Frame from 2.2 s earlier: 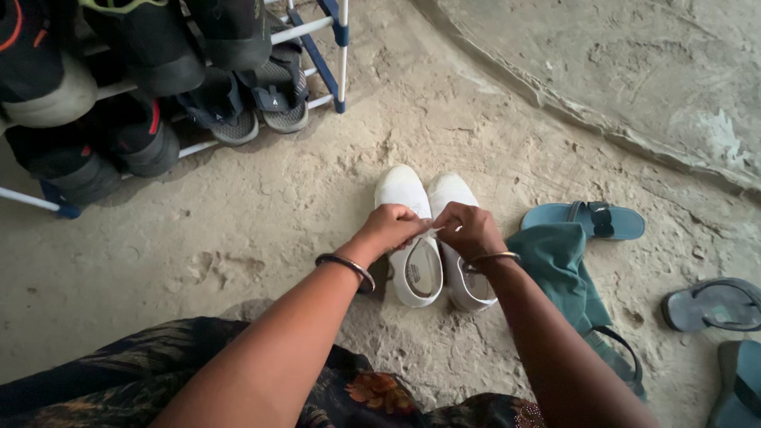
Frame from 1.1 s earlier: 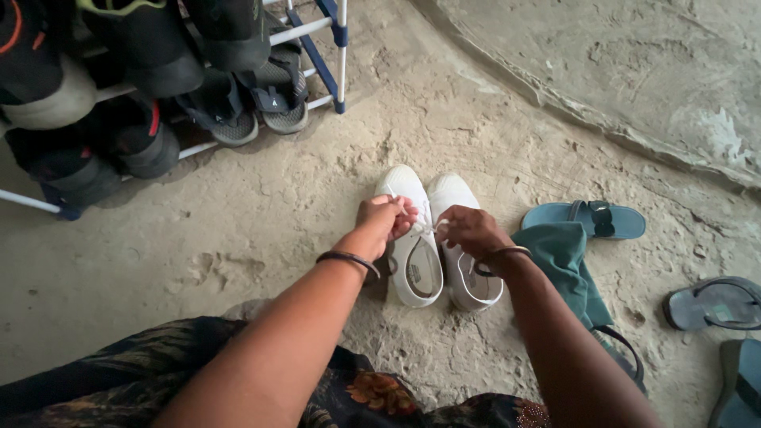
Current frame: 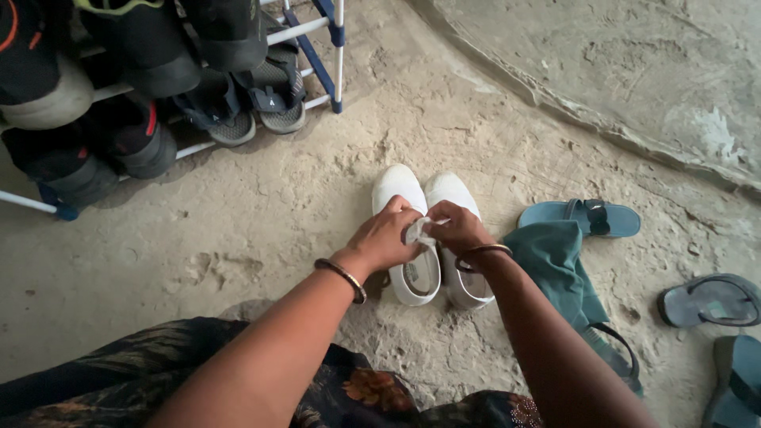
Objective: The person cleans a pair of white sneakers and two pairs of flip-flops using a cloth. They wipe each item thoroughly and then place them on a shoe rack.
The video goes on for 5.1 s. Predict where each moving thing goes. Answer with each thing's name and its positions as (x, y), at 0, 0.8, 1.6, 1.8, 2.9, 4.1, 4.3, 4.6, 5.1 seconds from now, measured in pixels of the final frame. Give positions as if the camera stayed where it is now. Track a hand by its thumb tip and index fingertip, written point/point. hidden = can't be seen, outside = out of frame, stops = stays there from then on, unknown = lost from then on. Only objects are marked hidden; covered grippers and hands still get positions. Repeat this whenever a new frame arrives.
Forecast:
white sneaker (right foot): (459, 240) (459, 240) (461, 234) (460, 237) (465, 239) (468, 245) (467, 235) (467, 220) (481, 221)
left hand: (423, 249)/(420, 220) (422, 226)/(424, 216) (455, 252)/(461, 224) (456, 247)/(461, 224) (454, 263)/(464, 231) (453, 239)/(469, 231) (482, 254)/(488, 227) (489, 242)/(493, 231) (462, 228)/(475, 225)
right hand: (426, 226)/(430, 220) (458, 208)/(452, 191) (481, 253)/(491, 245) (477, 256)/(484, 255) (472, 250)/(461, 252) (482, 254)/(487, 258) (482, 241)/(488, 247) (491, 235)/(493, 244) (527, 286)/(576, 240)

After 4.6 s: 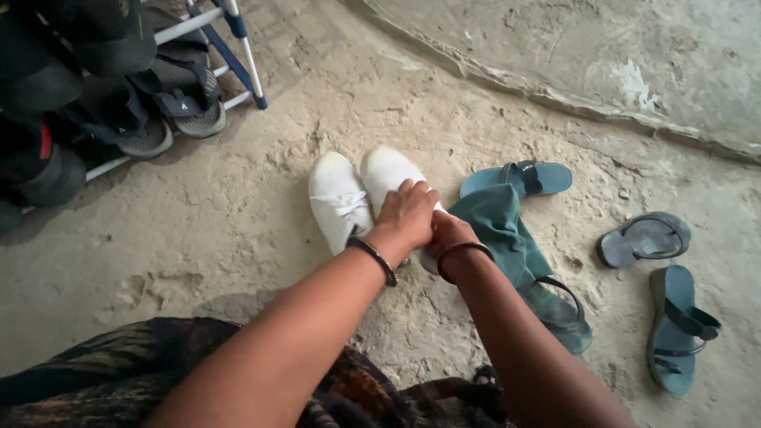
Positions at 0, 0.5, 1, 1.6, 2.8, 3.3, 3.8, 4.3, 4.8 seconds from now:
white sneaker (left foot): (345, 216) (345, 216) (345, 234) (340, 231) (334, 208) (337, 208) (335, 203) (339, 206) (335, 201)
teal cloth: (499, 234) (496, 232) (467, 165) (414, 200) (391, 163) (383, 156) (374, 182) (384, 180) (328, 175)
left hand: (427, 218)/(430, 206) (397, 208)/(410, 203) (336, 193)/(348, 182) (352, 226)/(337, 177) (343, 212)/(357, 188) (354, 224)/(345, 219) (358, 221)/(344, 213) (376, 227)/(361, 215) (324, 189)/(341, 189)
right hand: (431, 210)/(434, 219) (474, 254)/(513, 202) (499, 139)/(505, 130) (422, 209)/(427, 203) (405, 197)/(407, 178) (403, 167)/(405, 147) (405, 175)/(401, 167) (407, 176)/(408, 165) (355, 211)/(339, 175)

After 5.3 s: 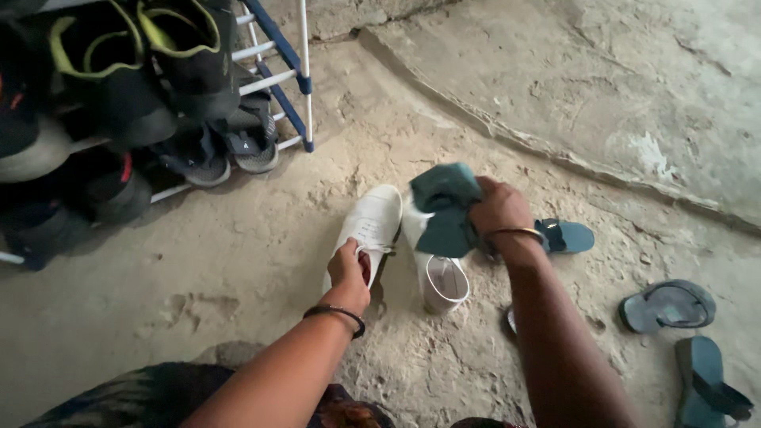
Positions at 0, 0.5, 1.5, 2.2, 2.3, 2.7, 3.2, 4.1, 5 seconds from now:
white sneaker (left foot): (366, 240) (402, 236) (376, 216) (372, 246) (378, 246) (371, 246) (377, 245) (367, 246) (361, 211)
white sneaker (right foot): (435, 256) (435, 256) (435, 256) (435, 256) (432, 248) (430, 254) (436, 281) (416, 282) (487, 140)
teal cloth: (447, 209) (432, 193) (538, 111) (462, 238) (452, 242) (476, 173) (472, 251) (499, 273) (499, 273)
left hand: (350, 237)/(354, 248) (386, 224)/(386, 240) (354, 211)/(361, 215) (422, 264)/(394, 255) (442, 274)/(403, 254) (405, 272)/(397, 260) (392, 263)/(392, 251) (369, 300)/(367, 300) (354, 251)/(358, 251)
right hand: (476, 202)/(469, 181) (459, 229)/(460, 191) (574, 139)/(588, 92) (479, 242)/(472, 227) (469, 251)/(464, 232) (512, 189)/(512, 154) (494, 256)/(490, 233) (387, 336)/(394, 316) (473, 168)/(482, 160)

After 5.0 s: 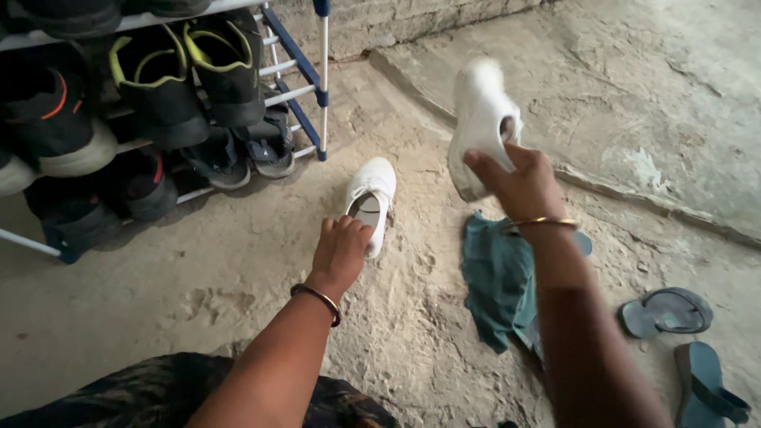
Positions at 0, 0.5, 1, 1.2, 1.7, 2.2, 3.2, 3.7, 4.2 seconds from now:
white sneaker (left foot): (370, 206) (366, 217) (370, 216) (373, 229) (373, 220) (394, 206) (421, 124) (387, 254) (388, 251)
white sneaker (right foot): (483, 131) (443, 216) (436, 237) (436, 259) (410, 256) (410, 256) (410, 256) (410, 256) (429, 252)
left hand: (362, 242)/(366, 242) (353, 248)/(362, 251) (359, 251)/(367, 249) (380, 269)/(385, 265) (316, 247)/(324, 247) (309, 241)/(314, 241) (322, 243)/(332, 242) (340, 245)/(348, 247) (397, 279)/(398, 276)
right hand: (473, 163)/(482, 158) (448, 251)/(444, 234) (429, 264)/(436, 265) (431, 285)/(441, 285) (358, 283)/(374, 244) (395, 208)/(409, 212) (401, 186)/(409, 184) (392, 281)/(392, 277) (429, 306)/(436, 295)

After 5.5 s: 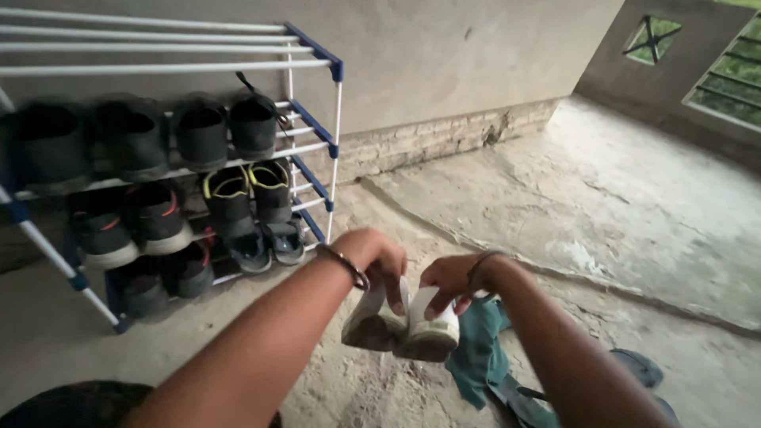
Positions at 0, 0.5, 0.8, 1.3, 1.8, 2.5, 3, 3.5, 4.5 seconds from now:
white sneaker (left foot): (378, 311) (363, 217) (213, 82) outside outside outside outside outside hidden
white sneaker (right foot): (430, 323) (466, 244) (364, 74) outside outside outside outside outside hidden
left hand: (390, 314)/(389, 291) (363, 237)/(383, 189) (252, 143)/(268, 57) outside outside outside outside (157, 67)/(179, 33) (411, 258)/(415, 241)
right hand: (432, 316)/(428, 306) (462, 231)/(451, 188) (403, 109)/(402, 51) outside outside (26, 6)/outside (40, 12)/outside (244, 74)/(229, 54) (491, 265)/(491, 257)

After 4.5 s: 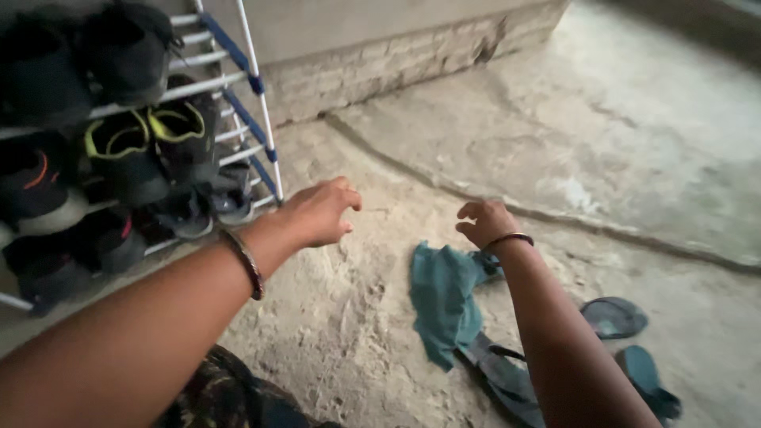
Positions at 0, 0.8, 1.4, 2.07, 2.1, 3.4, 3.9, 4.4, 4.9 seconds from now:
teal cloth: (446, 300) (444, 305) (405, 329) stops
teal sandal with dark straps: (487, 264) (487, 264) (487, 264) (446, 258) (437, 252) (339, 174) (346, 197) (334, 231) (342, 246)
left hand: (351, 232)/(357, 211) (332, 254)/(340, 238) (338, 252)/(343, 238) (329, 245)/(333, 231) (329, 244)/(333, 231) (284, 245)/(287, 231) (289, 245)/(293, 231) (291, 243)/(295, 230) (322, 248)/(326, 234)
right hand: (460, 228)/(461, 217) (433, 278)/(450, 275) (415, 279)/(425, 294) (458, 243)/(474, 230) (452, 234)/(466, 222) (352, 201)/(378, 175) (359, 231)/(378, 205) (339, 267)/(362, 234) (422, 303)/(418, 296)

